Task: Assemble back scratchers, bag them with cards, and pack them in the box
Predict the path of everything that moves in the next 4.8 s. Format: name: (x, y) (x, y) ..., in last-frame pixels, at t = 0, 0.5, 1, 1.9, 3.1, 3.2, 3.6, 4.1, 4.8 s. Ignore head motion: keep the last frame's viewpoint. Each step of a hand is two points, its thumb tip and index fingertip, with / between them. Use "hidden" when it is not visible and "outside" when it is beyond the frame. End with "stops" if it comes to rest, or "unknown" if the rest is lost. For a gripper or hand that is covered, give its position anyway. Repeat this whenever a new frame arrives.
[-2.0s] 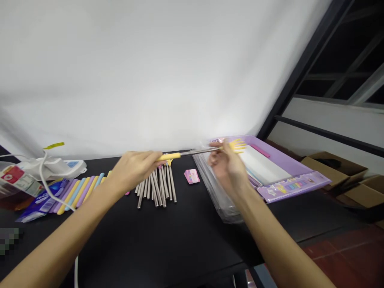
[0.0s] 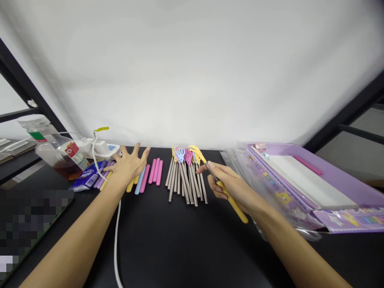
yellow telescopic back scratcher: (221, 186) (222, 183) (222, 184) (226, 175) (295, 161) (296, 161) (292, 161) (267, 168) (243, 181)
clear plastic bag: (249, 182) (249, 182) (249, 182) (249, 182) (249, 182) (249, 182) (280, 197) (268, 156) (181, 157)
left hand: (147, 147)/(139, 143) (154, 149)/(146, 145) unknown
right hand: (207, 162)/(197, 172) (208, 161)/(199, 172) (210, 160)/(200, 171) (225, 151)/(223, 157) (287, 141)/(280, 151) (290, 140)/(281, 150) (287, 142)/(278, 151) (245, 157)/(246, 156) (231, 172)/(220, 173)

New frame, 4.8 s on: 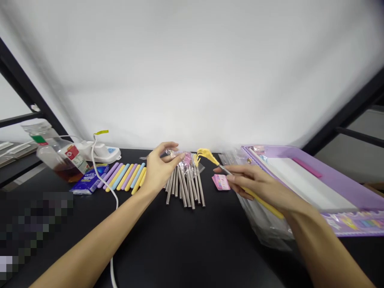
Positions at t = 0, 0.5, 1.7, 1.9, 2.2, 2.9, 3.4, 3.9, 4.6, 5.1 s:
yellow telescopic back scratcher: (239, 183) (235, 189) (199, 165) (199, 164) (192, 160) (186, 154) (186, 151) (195, 155) (205, 204) (210, 228)
clear plastic bag: (177, 160) (173, 156) (174, 150) (173, 149) (179, 150) (183, 150) (184, 149) (192, 148) (205, 202) (212, 226)
left hand: (186, 154)/(178, 145) (187, 152)/(177, 147) (185, 151)/(175, 139) (186, 152)/(175, 138) (197, 160)/(190, 149) (208, 171)/(206, 164) (203, 168)/(199, 159) (210, 178)/(208, 162) (192, 164)/(184, 142) (204, 180)/(195, 147)
right hand: (227, 174)/(217, 175) (222, 180)/(217, 183) (218, 180)/(218, 177) (219, 179)/(219, 177) (213, 180)/(219, 175) (210, 186)/(226, 177) (217, 191)/(214, 189) (209, 185)/(211, 178) (226, 239)/(230, 233) (220, 192)/(216, 171)

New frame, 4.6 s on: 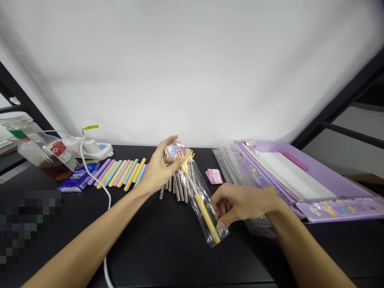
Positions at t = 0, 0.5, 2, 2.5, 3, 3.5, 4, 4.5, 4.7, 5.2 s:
yellow telescopic back scratcher: (197, 198) (203, 221) (203, 231) (202, 232) (204, 236) (203, 233) (202, 230) (204, 230) (205, 230) (207, 227)
clear plastic bag: (197, 196) (204, 218) (205, 225) (204, 224) (206, 227) (205, 224) (204, 223) (206, 224) stops
small pink card: (214, 176) (214, 176) (207, 169) (197, 152) (200, 160) (201, 157) (199, 163) (198, 165) (198, 163) (196, 161)
left hand: (185, 159)/(177, 137) (197, 174)/(188, 142) (200, 182)/(194, 147) (201, 184)/(192, 141) (205, 186)/(193, 142) (204, 184)/(188, 140) (204, 184)/(188, 139) (205, 182)/(185, 139) stops
right hand: (217, 230)/(221, 224) (213, 186)/(210, 166) (210, 170)/(203, 161) (208, 153)/(198, 152) (203, 157)/(198, 154) (206, 161)/(205, 152) (205, 162)/(204, 158) (203, 167)/(204, 163) (208, 162)/(216, 162) (205, 162)/(209, 155)

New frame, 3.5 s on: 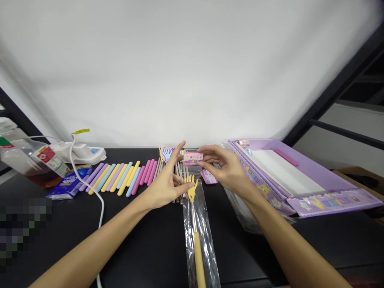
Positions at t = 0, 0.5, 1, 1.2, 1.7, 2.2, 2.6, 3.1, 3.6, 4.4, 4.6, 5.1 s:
yellow telescopic back scratcher: (196, 234) (195, 232) (197, 232) (198, 231) (200, 229) (247, 172) (271, 160) (271, 170) (274, 166) (267, 171) stops
clear plastic bag: (198, 226) (198, 225) (199, 225) (200, 225) (201, 224) (242, 167) (269, 158) (269, 168) (271, 164) (264, 169) stops
small pink card: (193, 158) (191, 164) (190, 167) (190, 164) (188, 162) (207, 121) (252, 132) (251, 142) (250, 138) (246, 144) stops
left hand: (197, 185)/(180, 141) (197, 184)/(180, 140) (198, 183)/(177, 141) (198, 183)/(177, 141) (196, 181)/(176, 140) (218, 130)/(201, 114) (275, 170)/(273, 163) (270, 172)/(272, 166) (268, 173)/(273, 167) (266, 172)/(268, 167) (251, 160)/(253, 161) (176, 157)/(179, 160)
right hand: (198, 162)/(197, 153) (198, 163)/(197, 159) (195, 168)/(196, 164) (200, 163)/(208, 163) (198, 162)/(202, 156) (242, 166)/(241, 162) (272, 160)/(269, 155) (280, 175)/(268, 163) (285, 171)/(276, 159) (272, 169)/(263, 163) (259, 151)/(253, 151) (195, 164)/(193, 160)

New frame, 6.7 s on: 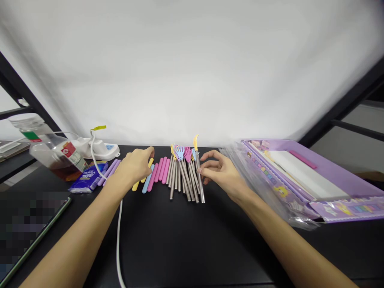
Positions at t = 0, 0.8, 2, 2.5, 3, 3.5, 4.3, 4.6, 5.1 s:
metal rod with yellow claw: (199, 170) (227, 151) (240, 154) (232, 161) (219, 159) (213, 166) (217, 156) (217, 152) (213, 151)
yellow handle grip: (148, 168) (178, 161) (186, 169) (192, 173) (182, 166) (187, 172) (183, 170) (170, 163) (136, 166)
left hand: (144, 167)/(151, 158) (183, 161)/(190, 149) (197, 168)/(199, 169) (205, 173)/(197, 185) (192, 166)/(190, 168) (201, 171)/(190, 181) (200, 168)/(196, 167) (193, 164)/(188, 161) (189, 158)/(186, 154)
right hand: (198, 170)/(203, 161) (220, 151)/(222, 149) (245, 132)/(231, 148) (219, 149)/(226, 175) (224, 158)/(223, 158) (214, 166)/(215, 166) (218, 154)/(217, 155) (232, 143)/(230, 149) (255, 136)/(247, 145)

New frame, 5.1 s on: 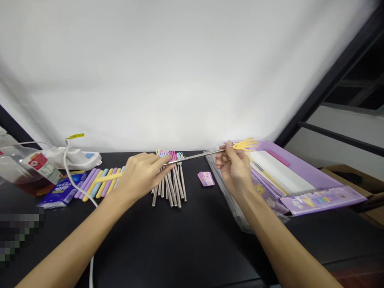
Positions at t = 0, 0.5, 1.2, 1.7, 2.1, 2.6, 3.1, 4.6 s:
metal rod with yellow claw: (192, 157) (200, 151) (196, 154) (210, 160) (215, 162) (214, 159) (219, 161) (211, 154)
yellow handle grip: (113, 177) (108, 162) (96, 141) (118, 150) (128, 159) (151, 161) (192, 163) (120, 146)
left hand: (170, 165)/(168, 161) (168, 156)/(169, 155) (175, 152)/(176, 153) (205, 160)/(203, 161) (193, 161)/(196, 158) (190, 163)/(187, 158) (197, 167)/(189, 166) (214, 156)/(212, 158)
right hand: (227, 141)/(223, 150) (255, 133)/(248, 148) (294, 151)/(274, 161) (298, 157)/(286, 166) (294, 155)/(282, 163) (258, 150)/(254, 155) (220, 159)/(222, 166) (299, 148)/(270, 160)

